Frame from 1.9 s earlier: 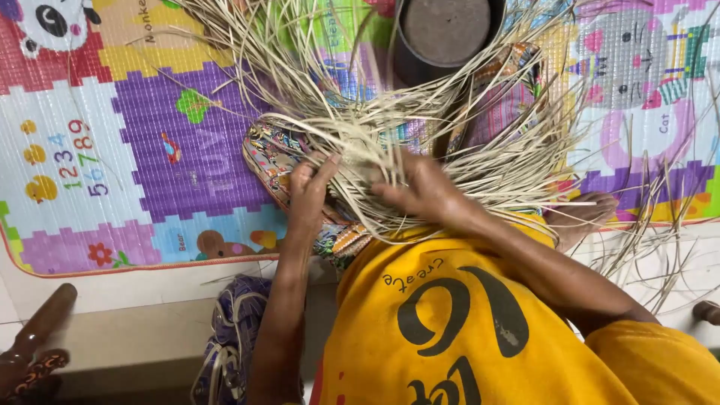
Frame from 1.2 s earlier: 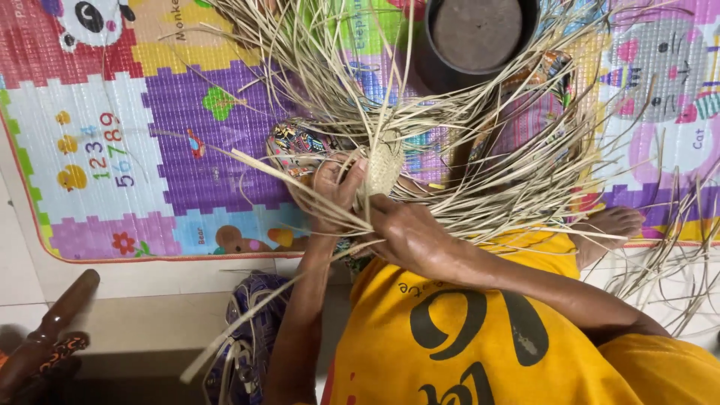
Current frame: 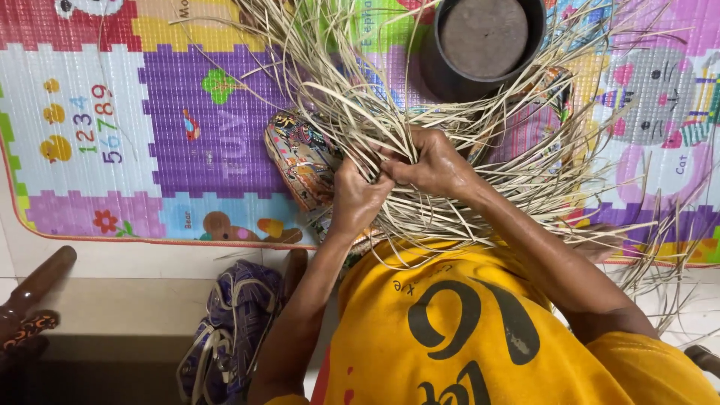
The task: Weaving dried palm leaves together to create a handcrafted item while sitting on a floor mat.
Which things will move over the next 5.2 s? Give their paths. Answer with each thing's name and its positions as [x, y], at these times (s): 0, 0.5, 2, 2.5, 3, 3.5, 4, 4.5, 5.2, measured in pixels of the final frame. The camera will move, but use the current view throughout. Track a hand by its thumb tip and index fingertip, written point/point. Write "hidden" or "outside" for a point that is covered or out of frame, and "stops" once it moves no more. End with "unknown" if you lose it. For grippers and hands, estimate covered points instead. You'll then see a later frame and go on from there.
partly woven palm leaf piece: [380, 152] [380, 163] [376, 158] [375, 135] [382, 131] [376, 149] [380, 157] [375, 163] [350, 155]
left hand: [385, 180]/[384, 154] [384, 169]/[381, 187] [369, 154]/[358, 183] [373, 129]/[368, 137] [384, 135]/[376, 131] [370, 144]/[362, 133] [203, 116]/[218, 135] [350, 155]/[349, 152] [348, 164]/[355, 159]
right hand: [387, 174]/[391, 171] [398, 188]/[397, 179] [375, 189]/[379, 162] outside [412, 212]/[421, 161] [418, 192]/[397, 156] [417, 194]/[406, 170] [425, 195]/[410, 173] [326, 164]/[329, 135]

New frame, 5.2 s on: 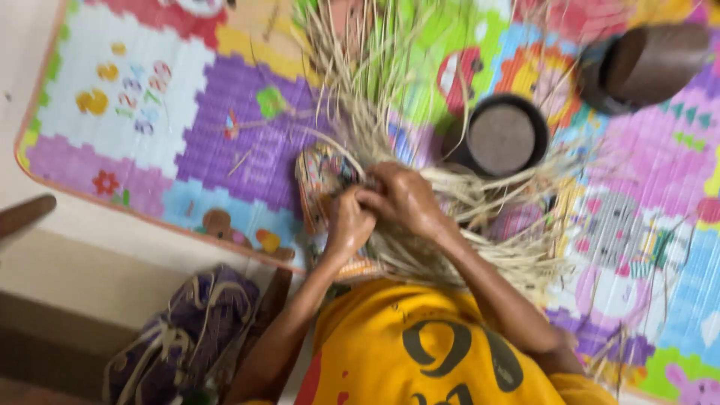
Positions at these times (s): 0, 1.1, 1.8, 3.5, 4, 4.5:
partly woven palm leaf piece: [380, 197] [406, 212] [402, 220] [400, 217] [398, 217] [404, 226]
left hand: [374, 204]/[381, 201] [384, 200]/[393, 210] [396, 208]/[403, 214] [402, 203]/[407, 203] [408, 219]/[401, 218] [407, 218]/[402, 209]
right hand: [361, 197]/[369, 175] [527, 302]/[531, 303] [415, 215]/[427, 219] [418, 234]/[416, 234] [396, 261]/[405, 268] [420, 222]/[416, 200]

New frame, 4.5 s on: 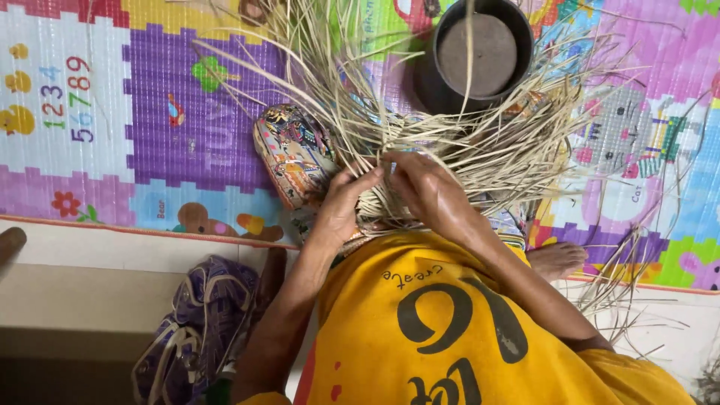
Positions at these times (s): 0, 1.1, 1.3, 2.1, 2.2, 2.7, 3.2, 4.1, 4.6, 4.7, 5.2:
partly woven palm leaf piece: [378, 186] [384, 181] [385, 174] [394, 179] [396, 177] [387, 181] [383, 174] [381, 184] stops
left hand: [380, 175]/[376, 164] [395, 174]/[387, 171] [387, 178]/[381, 172] [406, 166]/[404, 160] [404, 161]/[399, 159] [381, 156]/[382, 150] [416, 226]/[422, 217] [363, 181]/[360, 184] [364, 178]/[370, 185] [371, 183]/[376, 187] [375, 185]/[383, 186]
right hand: [394, 180]/[385, 155] [405, 170]/[389, 161] [403, 173]/[385, 169] [428, 158]/[431, 160] [498, 153]/[499, 144] [407, 170]/[401, 161] [395, 170]/[381, 148] [377, 192]/[389, 189] [386, 177]/[386, 167] [374, 174]/[372, 167] [389, 208]/[388, 206]

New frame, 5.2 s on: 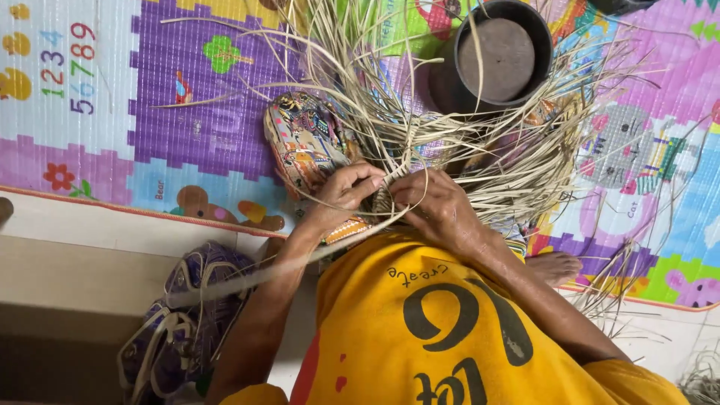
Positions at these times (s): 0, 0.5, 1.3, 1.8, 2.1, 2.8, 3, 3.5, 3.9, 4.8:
left hand: [381, 181]/[389, 182] [385, 183]/[390, 183] [379, 164]/[381, 165] [383, 168]/[384, 160] [382, 160]/[382, 165] [390, 169]/[389, 173] [389, 166]/[387, 168] [385, 165]/[389, 164] [392, 167]/[386, 183] [397, 166]/[393, 168]
right hand: [395, 204]/[394, 202] [407, 183]/[414, 185] [394, 145]/[420, 111] [379, 164]/[390, 155] [390, 178]/[395, 177] [402, 192]/[406, 193] [390, 161]/[393, 161] [388, 168]/[403, 155] [413, 181]/[423, 181] [434, 129]/[441, 128]

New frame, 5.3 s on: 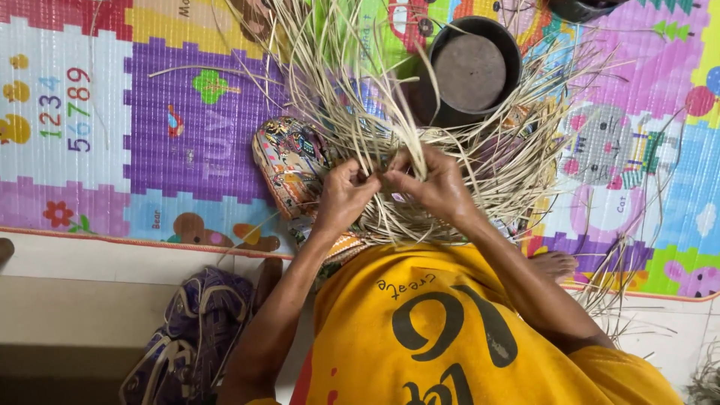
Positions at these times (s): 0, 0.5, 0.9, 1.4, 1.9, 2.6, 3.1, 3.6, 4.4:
left hand: [379, 175]/[377, 181] [375, 179]/[368, 197] [377, 184]/[375, 193] [390, 189]/[388, 188] [383, 181]/[379, 182] [374, 172]/[375, 166] [372, 166]/[366, 187] [375, 174]/[369, 193] [378, 178]/[363, 196]
right hand: [381, 181]/[392, 172] [401, 201]/[400, 202] [389, 210]/[395, 200] [414, 195]/[406, 191] [403, 193]/[410, 196] [397, 176]/[407, 176] [386, 197]/[386, 190] [399, 191]/[401, 200] [397, 196]/[398, 195]

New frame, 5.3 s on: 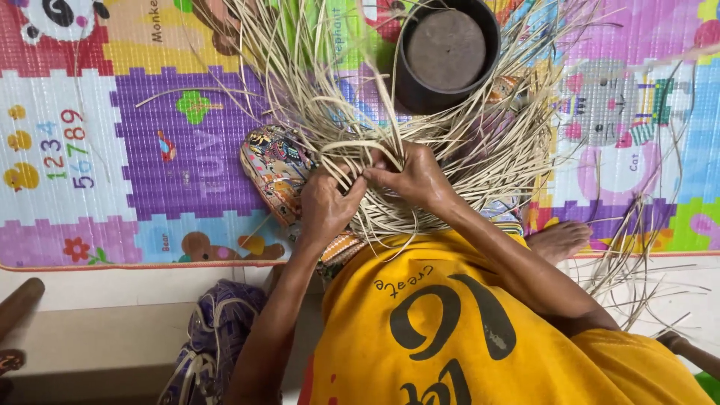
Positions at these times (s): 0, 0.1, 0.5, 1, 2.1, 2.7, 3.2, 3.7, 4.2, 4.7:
partly woven palm leaf piece: [369, 182] [368, 181] [368, 179] [368, 170] [357, 176] [353, 181] [355, 185] [367, 185] [348, 160] [360, 167]
left hand: [368, 178]/[354, 175] [361, 178]/[350, 178] [355, 170]/[352, 183] [367, 166]/[358, 170] [320, 189]/[322, 189] [329, 183]/[328, 180] [340, 184]/[336, 180] [344, 193]/[351, 184] [314, 156]/[305, 161] [338, 171]/[339, 176]
right hand: [366, 182]/[376, 168] [365, 187]/[374, 177] [499, 124]/[485, 141] unknown

